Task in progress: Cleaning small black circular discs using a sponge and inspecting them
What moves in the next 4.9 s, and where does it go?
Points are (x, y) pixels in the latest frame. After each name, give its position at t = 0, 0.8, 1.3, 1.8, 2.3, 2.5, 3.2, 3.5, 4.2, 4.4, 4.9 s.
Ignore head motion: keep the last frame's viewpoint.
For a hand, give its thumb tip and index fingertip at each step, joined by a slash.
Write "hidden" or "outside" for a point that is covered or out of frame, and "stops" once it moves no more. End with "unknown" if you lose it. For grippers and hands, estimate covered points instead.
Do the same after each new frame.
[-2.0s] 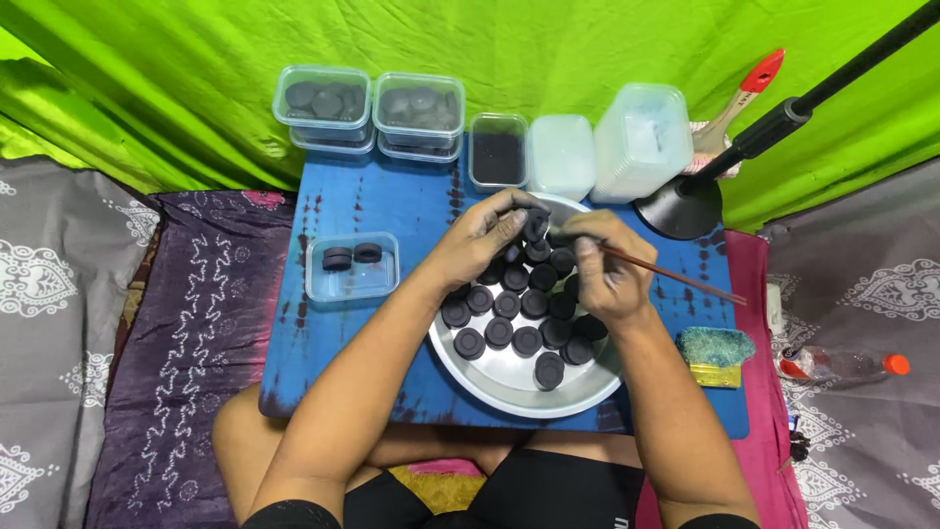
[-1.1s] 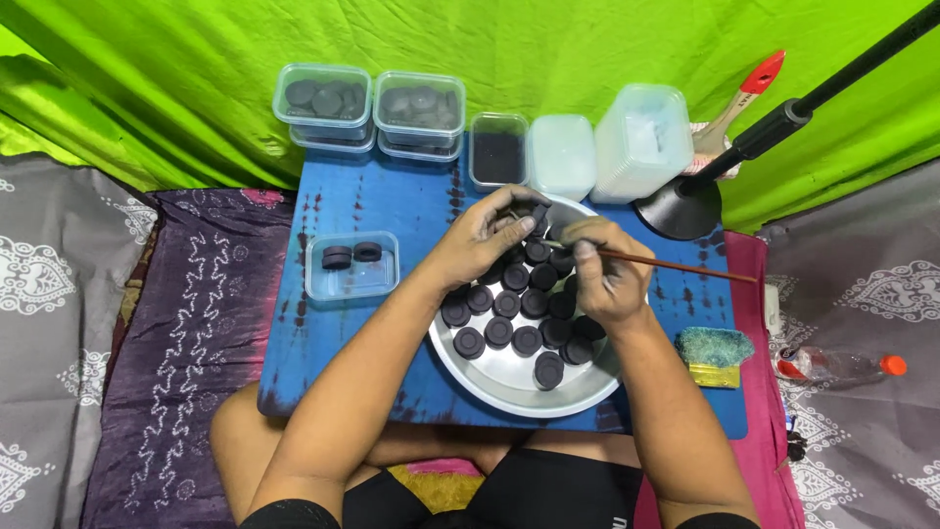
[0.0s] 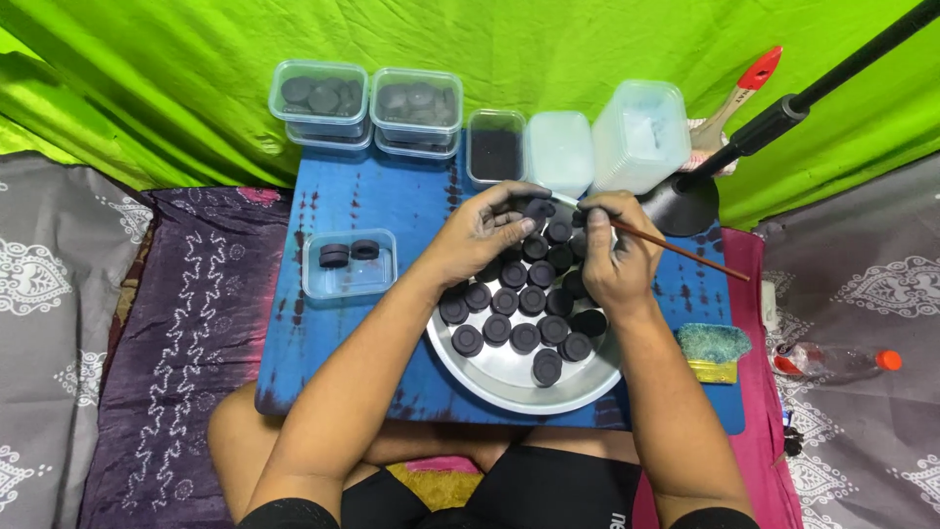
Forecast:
small black circular disc: (538, 212) (532, 203) (528, 278) (523, 236) (519, 194) (519, 190) (532, 209) stops
thin red-brown paintbrush: (651, 238) (666, 301) stops
green scrubbing sponge with gold grip: (712, 353) (712, 353) (712, 353) (707, 371) (742, 270) (626, 211) (579, 206) (573, 204) (569, 214) (578, 204) (572, 208)
left hand: (534, 221)/(544, 186) (532, 211)/(540, 182) (523, 287)/(547, 269) (554, 274)/(561, 243) (519, 210)/(520, 171) (521, 208)/(520, 167) (532, 222)/(536, 181) (527, 220)/(526, 184) stops
right hand: (603, 206)/(585, 206) (723, 320)/(726, 279) (680, 410)/(710, 331) (690, 399)/(706, 329) (749, 299)/(724, 226) (594, 228)/(596, 200) (570, 216)/(587, 198) (563, 211)/(580, 196) (562, 219)/(577, 204) (569, 208)/(588, 190) (566, 215)/(580, 198)

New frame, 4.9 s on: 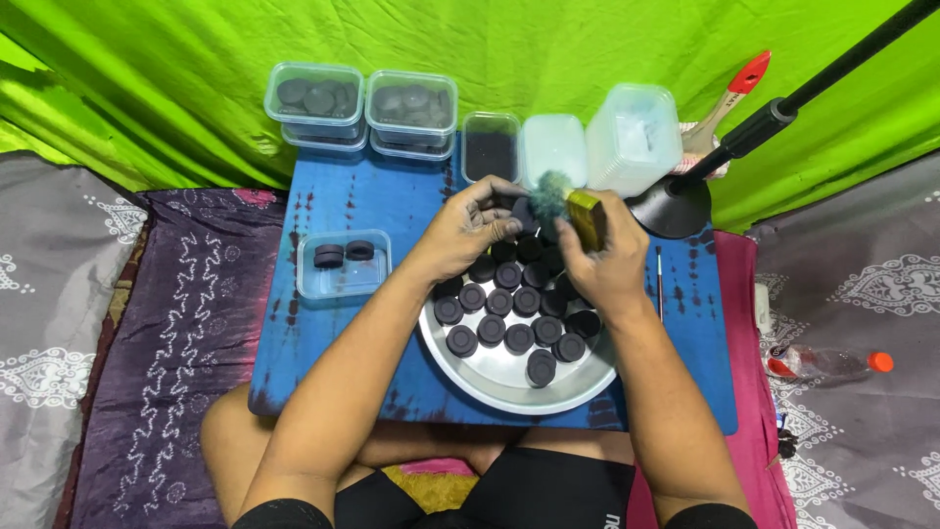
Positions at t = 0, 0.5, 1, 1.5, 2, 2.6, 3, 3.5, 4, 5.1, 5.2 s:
small black circular disc: (524, 212) (521, 206) (516, 207) (517, 206) (529, 212) (529, 212) (530, 215) (528, 213) (527, 212) (531, 236) (530, 236)
left hand: (520, 221)/(523, 186) (519, 214)/(525, 181) (519, 213)/(523, 187) (519, 211)/(521, 186) (534, 220)/(535, 189) (532, 228)/(521, 191) (533, 228)/(531, 190) (526, 221)/(532, 191) (520, 214)/(534, 188) (526, 222)/(539, 220) (527, 223)/(539, 220)
right hand: (560, 217)/(574, 201) (555, 217)/(568, 206) (561, 216)/(574, 205) (563, 216)/(576, 208) (576, 209)/(589, 196) (571, 211)/(590, 198) (576, 218)/(591, 212) (568, 221)/(590, 218) (577, 217)/(595, 213) (548, 228)/(552, 204) (548, 228)/(551, 206)

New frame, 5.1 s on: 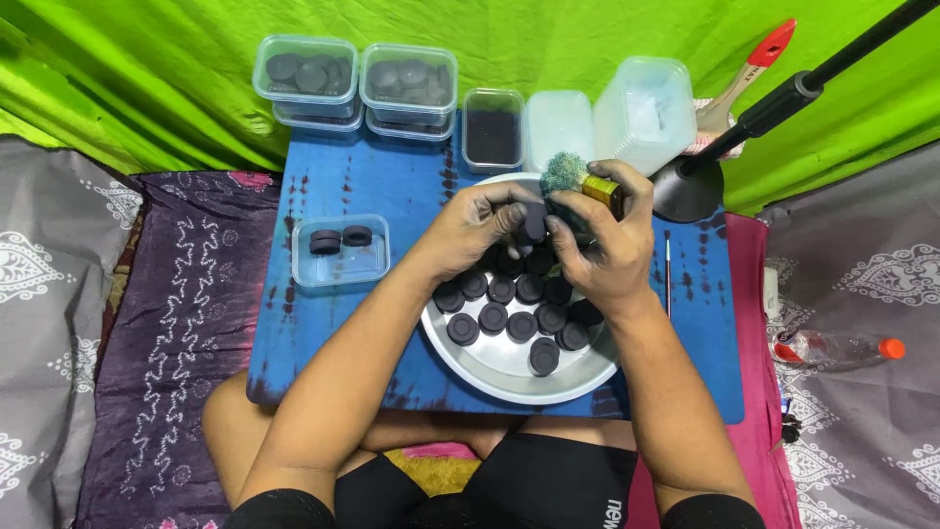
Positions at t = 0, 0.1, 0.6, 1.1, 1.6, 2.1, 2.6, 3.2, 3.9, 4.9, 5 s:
small black circular disc: (535, 222) (534, 222) (532, 219) (541, 210) (533, 207) (527, 214) (528, 215) (504, 378) (472, 440) (366, 365) (385, 414)
green scrubbing sponge with gold grip: (580, 184) (579, 184) (570, 185) (583, 176) (567, 176) (559, 180) (557, 181) (535, 334) (487, 380) (400, 384) (434, 419)
left hand: (529, 207)/(543, 204) (530, 208)/(543, 205) (535, 210)/(540, 203) (534, 209)/(548, 185) (519, 195)/(532, 173) (521, 208)/(528, 193) (519, 211)/(522, 197) (497, 403)/(500, 344) (479, 476)/(457, 422) (369, 366)/(382, 335) (395, 420)/(399, 384)
right hand: (552, 214)/(557, 188) (553, 213)/(555, 190) (550, 212)/(546, 195) (571, 208)/(562, 185) (531, 222)/(546, 184) (529, 222)/(536, 194) (530, 223)/(535, 196) (503, 404)/(522, 347) (478, 415)/(465, 389) (396, 403)/(411, 369) (430, 434)/(449, 400)

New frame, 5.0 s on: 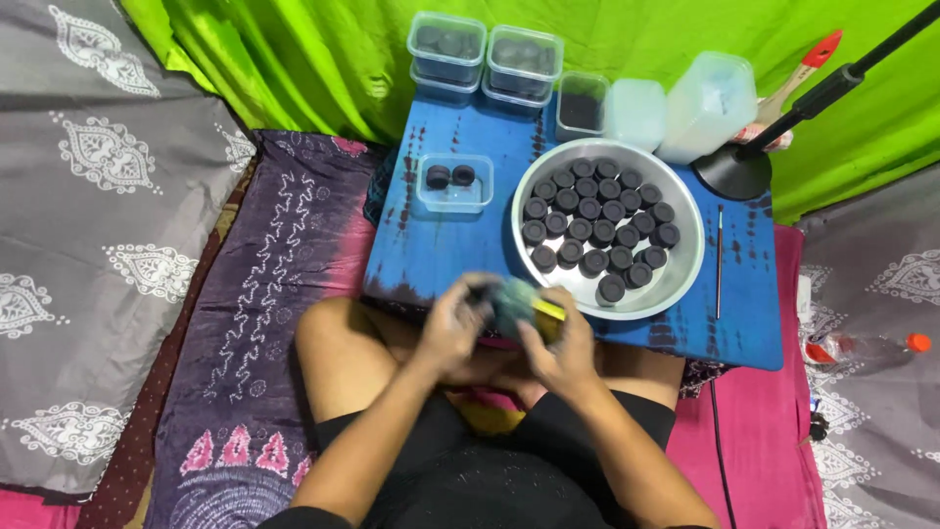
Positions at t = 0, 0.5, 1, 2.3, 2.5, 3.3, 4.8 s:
small black circular disc: (486, 301) (555, 359) (573, 351) (519, 321) (524, 326) (532, 332) (523, 325)
green scrubbing sponge with gold grip: (526, 310) (599, 355) (617, 361) (562, 344) (567, 335) (566, 347) (553, 356)
left hand: (496, 304)/(499, 280) (562, 371)/(565, 341) (587, 367)/(589, 337) (535, 336)/(530, 304) (536, 338)/(534, 310) (538, 344)/(537, 315) (527, 339)/(528, 312)
right hand: (521, 322)/(540, 295) (589, 359)/(603, 343) (605, 370)/(623, 350) (549, 353)/(560, 336) (555, 344)/(565, 329) (549, 354)/(558, 337) (543, 362)/(554, 354)

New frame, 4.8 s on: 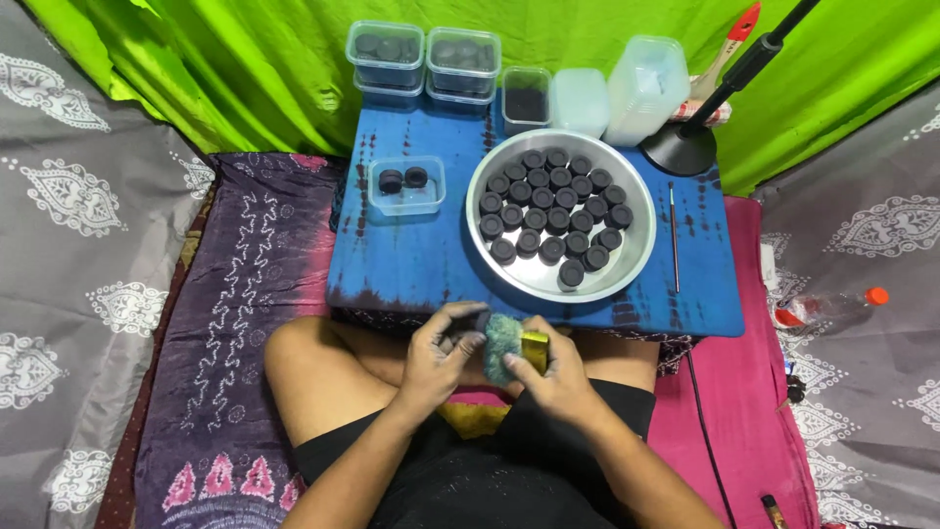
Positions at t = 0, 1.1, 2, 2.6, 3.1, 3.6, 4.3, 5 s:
small black circular disc: (480, 322) (494, 320) (509, 339) (512, 337) (487, 320) (506, 343) (503, 327) (513, 343)
green scrubbing sponge with gold grip: (514, 350) (527, 351) (552, 334) (556, 330) (529, 346) (559, 328) (551, 324) (554, 337)
left hand: (485, 335)/(485, 309) (501, 335)/(500, 307) (518, 351)/(515, 320) (513, 349)/(521, 323) (488, 325)/(493, 305) (508, 349)/(507, 321) (509, 336)/(505, 305) (510, 355)/(519, 323)
right hand: (505, 356)/(515, 348) (519, 358)/(526, 350) (547, 336)/(555, 329) (551, 331)/(560, 324) (522, 351)/(533, 344) (549, 330)/(555, 323) (542, 331)/(550, 322) (545, 342)/(553, 337)

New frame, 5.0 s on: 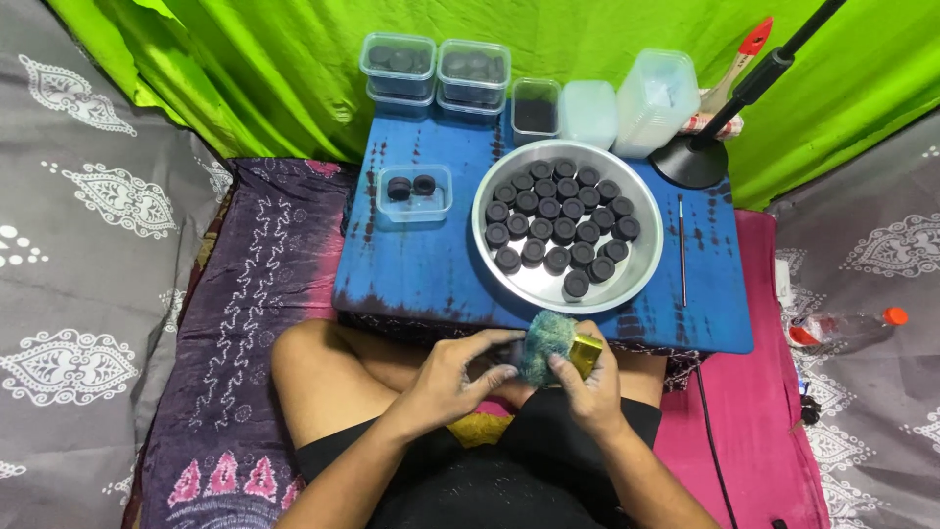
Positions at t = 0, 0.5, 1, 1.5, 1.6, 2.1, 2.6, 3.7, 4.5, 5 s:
small black circular disc: (515, 354) (499, 341) (506, 339) (525, 355) (513, 340) (527, 351) (520, 349) (513, 336) (491, 310) (505, 329)
green scrubbing sponge with gold grip: (558, 350) (532, 365) (540, 365) (567, 351) (542, 369) (566, 351) (556, 359) (554, 338) (520, 347) (544, 339)
left hand: (512, 366)/(522, 334) (502, 352)/(508, 326) (509, 354)/(511, 308) (524, 368)/(531, 339) (515, 351)/(518, 324) (528, 364)/(533, 336) (522, 364)/(529, 336) (517, 346)/(519, 320) (498, 323)/(502, 295) (510, 341)/(513, 312)
right hand: (549, 355)/(557, 350) (528, 371)/(537, 366) (533, 373)/(543, 370) (564, 354)/(571, 347) (536, 375)/(550, 377) (563, 358)/(572, 349) (551, 366)/(560, 358) (545, 340)/(552, 336) (512, 353)/(523, 347) (534, 343)/(540, 337)

